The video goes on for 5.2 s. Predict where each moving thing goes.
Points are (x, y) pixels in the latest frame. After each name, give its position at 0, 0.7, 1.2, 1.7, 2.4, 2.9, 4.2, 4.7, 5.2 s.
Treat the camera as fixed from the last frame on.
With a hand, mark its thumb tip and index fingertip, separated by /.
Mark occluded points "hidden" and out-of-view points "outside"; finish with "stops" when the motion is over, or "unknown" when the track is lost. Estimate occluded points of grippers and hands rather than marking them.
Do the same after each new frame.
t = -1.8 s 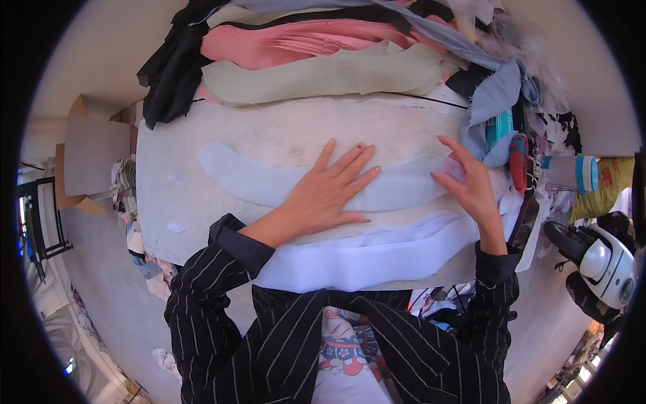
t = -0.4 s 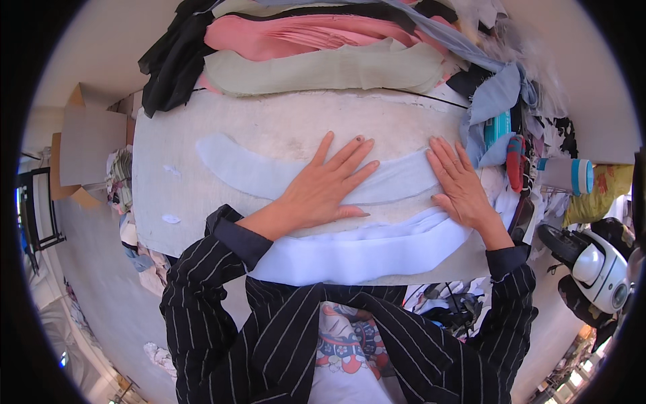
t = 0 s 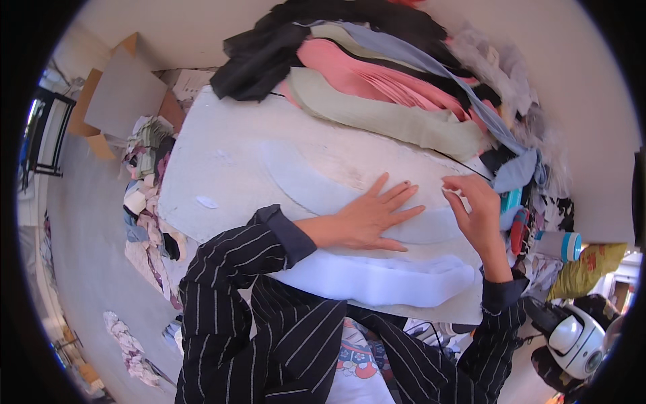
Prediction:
pale green curved fabric strip: (382, 117) (388, 118) (367, 114) (348, 224) (342, 205) (349, 215) (351, 217) (355, 221) (377, 230)
left hand: (402, 249)/(422, 207) (287, 122)/(292, 117) (301, 59)/(310, 62) (280, 164)/(279, 167) (277, 151)/(270, 142) (319, 177)/(318, 140) (329, 193)/(334, 147) (342, 235)/(361, 188) (378, 246)/(401, 211)
right hand: (447, 194)/(447, 183) (326, 81)/(328, 81) (348, 103)/(349, 65) (420, 259)/(422, 231) (395, 232)/(400, 203) (400, 250)/(399, 221) (416, 241)/(425, 194) (434, 234)/(446, 196) (441, 233)/(452, 197)

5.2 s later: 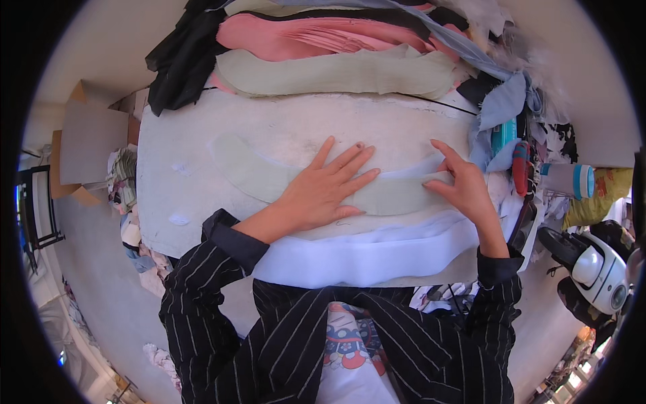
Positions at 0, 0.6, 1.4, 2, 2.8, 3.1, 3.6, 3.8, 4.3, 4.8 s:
pale green curved fabric strip: (358, 197) (312, 186) (311, 187) (320, 178) stops
sheer white curved interfacing strip: (363, 260) (363, 260) (363, 260) (363, 260) (363, 260) (363, 260) (334, 240) (333, 241) (335, 225) (317, 240)
left hand: (361, 217)/(377, 171) (379, 227)/(397, 175) (382, 230)/(403, 194) (357, 179)/(372, 139) (283, 193)/(283, 146) (258, 167)/(251, 126) (214, 223)/(214, 211) (244, 242)/(233, 218) (251, 237)/(232, 213) (260, 257)/(264, 229)
right hand: (431, 185)/(435, 141) (436, 174)/(444, 132) (444, 213)/(445, 170) (400, 223)/(392, 169) (435, 203)/(425, 164) (310, 100)/(312, 95) (274, 249)/(273, 238) (275, 242)/(276, 239) (292, 217)/(293, 216) (283, 258)/(265, 250)

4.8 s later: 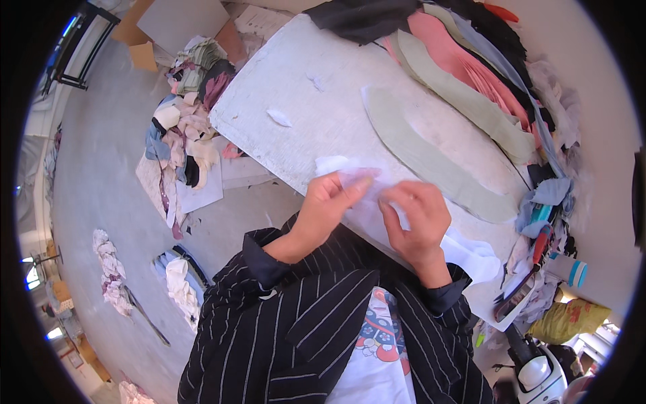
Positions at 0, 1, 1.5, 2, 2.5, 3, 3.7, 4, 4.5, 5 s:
sheer white curved interfacing strip: (386, 214) (407, 168) (408, 169) (410, 167) (406, 163) (420, 176) (418, 173) (423, 170) (425, 164) (425, 164)
sheer white curved interfacing strip: hidden (387, 249) (387, 249) (387, 249) (387, 249) (387, 249) (387, 249) (387, 249) (397, 242) (414, 245)
left hand: (368, 191)/(375, 173) (362, 100)/(355, 102) (385, 106)/(390, 86) (386, 113)/(395, 90) (402, 125)/(423, 103) (421, 181)/(441, 151) unknown
right hand: (385, 204)/(390, 185) (468, 213)/(478, 181) (463, 204)/(474, 175) (467, 195)/(479, 169) (466, 191)/(480, 167) (487, 209)/(500, 186) (491, 207)/(510, 189) (492, 205)/(512, 189) (456, 244)/(465, 244) (493, 212)/(507, 197)

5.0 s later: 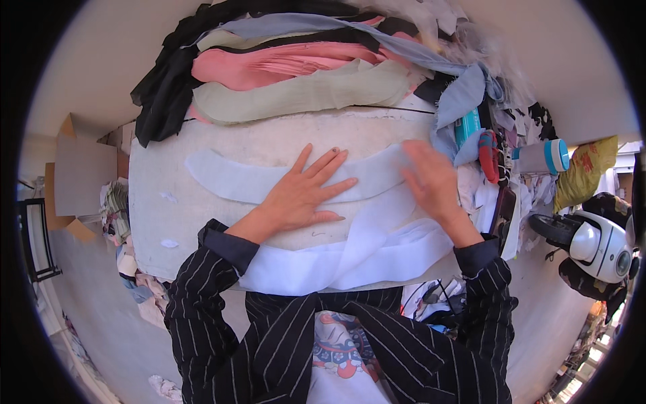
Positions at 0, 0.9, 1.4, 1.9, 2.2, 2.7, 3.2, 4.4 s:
sheer white curved interfacing strip: (298, 185) (301, 187) (301, 186) (301, 187) (298, 186) (297, 185) (296, 183) (206, 211)
right hand: (405, 172)/(407, 147) (417, 165)/(422, 160) (421, 157)/(423, 153) (429, 161)/(430, 160) (427, 161)/(430, 157) (411, 162)/(417, 156) (413, 154)/(421, 152) (305, 124)/(304, 117)

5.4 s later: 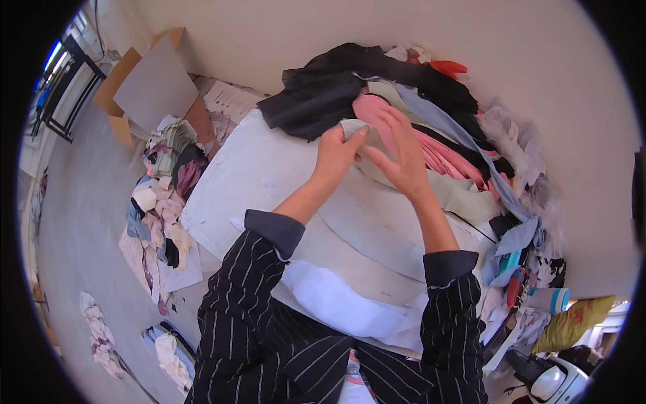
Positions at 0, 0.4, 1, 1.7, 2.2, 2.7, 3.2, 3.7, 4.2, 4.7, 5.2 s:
pale green curved fabric strip: (419, 182) (410, 215) (364, 238) (368, 242) (368, 245) (370, 249) (377, 252) (377, 254) (380, 253) (377, 253) (374, 243)
left hand: (364, 127)/(368, 130) (363, 166)/(362, 169) (321, 175)/(316, 176) (346, 196)/(351, 171) (349, 207)/(353, 171) (359, 227)/(371, 193) (383, 229)/(396, 204) (379, 243)/(399, 213) (393, 290)/(418, 259) unknown
right hand: (368, 148)/(375, 119) (472, 265)/(473, 234) (413, 282)/(415, 254) (409, 279)/(412, 250) (417, 274)/(425, 243) (426, 274)/(437, 242) (419, 300)/(424, 259) (431, 280)/(441, 241) (451, 278)/(461, 249) (452, 267)/(470, 243) (407, 306)/(413, 266)

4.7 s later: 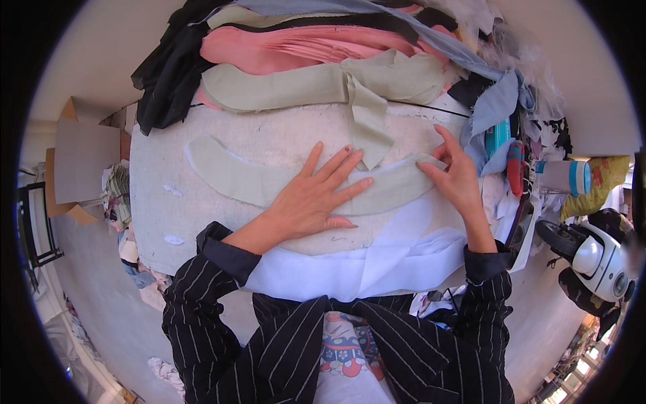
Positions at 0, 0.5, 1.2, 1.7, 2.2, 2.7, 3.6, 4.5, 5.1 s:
sheer white curved interfacing strip: (351, 275) (351, 275) (351, 275) (351, 275) (331, 251) (333, 239) (306, 280) (302, 181) (295, 184)
pale green curved fabric strip: (315, 192) (293, 190) (293, 190) (293, 190) (293, 190) (293, 190) (293, 190) hidden hidden
pale green curved fabric strip: (321, 85) (321, 85) (318, 84) (306, 90) stops
right hand: (423, 167)/(434, 129) (383, 236)/(367, 188) (394, 113)/(401, 105) (369, 231)/(369, 227) (277, 257)/(278, 251) (278, 241)/(277, 237) (266, 294)/(239, 245) (371, 211)/(362, 178) (364, 203)/(356, 169)

